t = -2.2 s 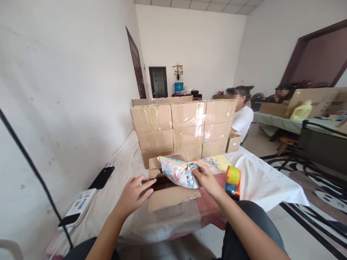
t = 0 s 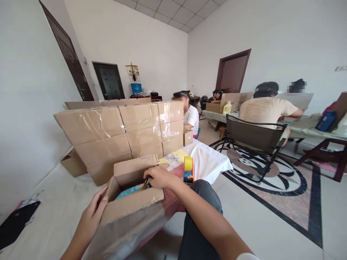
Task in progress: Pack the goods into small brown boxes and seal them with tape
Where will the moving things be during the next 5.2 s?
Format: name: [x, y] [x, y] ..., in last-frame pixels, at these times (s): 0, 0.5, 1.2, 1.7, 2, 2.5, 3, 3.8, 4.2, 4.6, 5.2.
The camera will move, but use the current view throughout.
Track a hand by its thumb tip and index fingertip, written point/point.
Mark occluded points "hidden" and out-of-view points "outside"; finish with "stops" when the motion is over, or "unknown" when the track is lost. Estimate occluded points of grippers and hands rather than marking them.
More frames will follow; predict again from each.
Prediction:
small brown cardboard box: [133, 194] [133, 193] [135, 189] [136, 189] [136, 191] [136, 194] [137, 193] [136, 190] stops
tape dispenser with yellow roll: [189, 169] [189, 169] [189, 169] [189, 169] [189, 169] [189, 169] [189, 169] [187, 170] [183, 174] [176, 178] [177, 183]
left hand: [106, 196]/[108, 188] [105, 198]/[99, 188] [103, 206]/[105, 187] [110, 207]/[103, 185] [106, 200]/[100, 186] [107, 201]/[110, 187] [114, 204]/[116, 192] [118, 203]/[119, 190] [118, 205]/[119, 191] [154, 211]/[158, 205] [175, 200]/[177, 194]
right hand: [150, 180]/[143, 182] [164, 158]/[162, 160] [167, 155]/[153, 165] [160, 161]/[149, 167] [153, 172]/[150, 160] [154, 166]/[149, 174] [163, 166]/[158, 163] [186, 166]/[186, 164] unknown

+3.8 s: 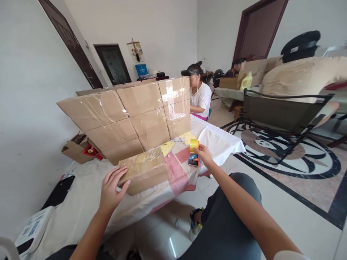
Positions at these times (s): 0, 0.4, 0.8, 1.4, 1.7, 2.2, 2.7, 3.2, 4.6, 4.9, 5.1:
tape dispenser with yellow roll: [194, 152] [188, 156] [180, 161] [182, 165] [183, 166] [178, 168] [184, 158] [187, 156] [185, 164] [186, 165] [201, 146]
left hand: [129, 180]/[128, 170] [129, 182]/[128, 171] [159, 189]/[162, 184] [180, 180]/[181, 175] [179, 180]/[181, 177] [180, 184]/[181, 187] [183, 193]/[184, 197] [181, 182]/[180, 176] [187, 190]/[188, 197] [182, 191]/[181, 200] [184, 193]/[184, 201]

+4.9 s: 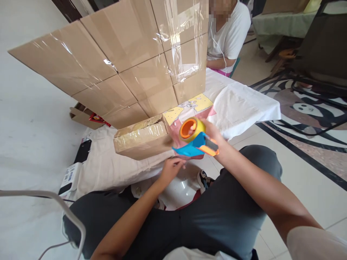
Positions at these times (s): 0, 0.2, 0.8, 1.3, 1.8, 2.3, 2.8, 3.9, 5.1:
tape dispenser with yellow roll: [194, 137] [216, 114] [201, 118] stops
left hand: [187, 163]/[186, 170] [189, 165]/[189, 172] [163, 152]/[167, 154] [154, 153]/[159, 155] [148, 149]/[154, 153] [141, 149]/[130, 134] [140, 150]/[141, 140] [148, 150]/[149, 141] [146, 153]/[142, 142]
right hand: [202, 111]/[195, 121] [225, 94]/[215, 106] [201, 107]/[206, 110] [151, 144]/[149, 140] [141, 146]/[129, 141] [122, 125]/[122, 108] [139, 133]/[132, 116] unknown

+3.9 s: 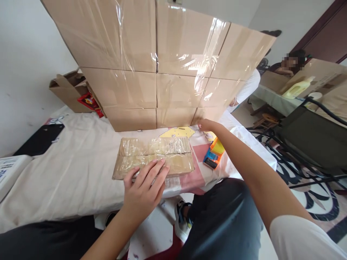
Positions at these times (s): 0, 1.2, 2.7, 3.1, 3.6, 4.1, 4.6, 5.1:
small brown cardboard box: [155, 157] [147, 158] stops
left hand: [162, 177]/[169, 167] [153, 178]/[159, 166] [154, 176]/[157, 163] [155, 178]/[157, 163] [158, 178]/[157, 161] [154, 176]/[153, 161] stops

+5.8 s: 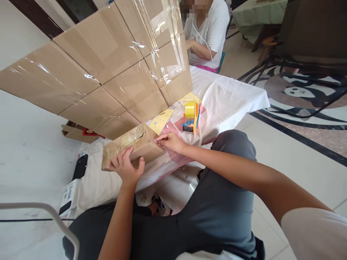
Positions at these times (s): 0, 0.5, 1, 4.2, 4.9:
left hand: [142, 158]/[132, 149] [142, 158]/[132, 149] [142, 159]/[133, 149] [68, 153]/[73, 155] unknown
right hand: [159, 142]/[154, 142] [158, 141]/[155, 142] [156, 143]/[155, 145] [84, 120]/[94, 125] [89, 134]/[91, 125]

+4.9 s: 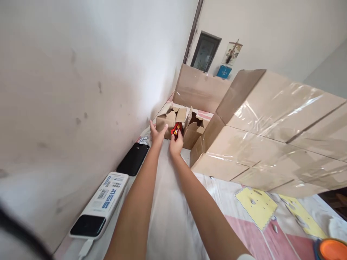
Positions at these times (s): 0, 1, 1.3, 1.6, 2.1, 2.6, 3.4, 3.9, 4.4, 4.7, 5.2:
small brown cardboard box: [166, 121] [188, 196] [282, 250] outside outside outside outside outside outside outside outside
red snack bag: [176, 131] outside outside outside outside [303, 256] outside outside outside outside outside
right hand: [172, 135]/[179, 128] outside unknown

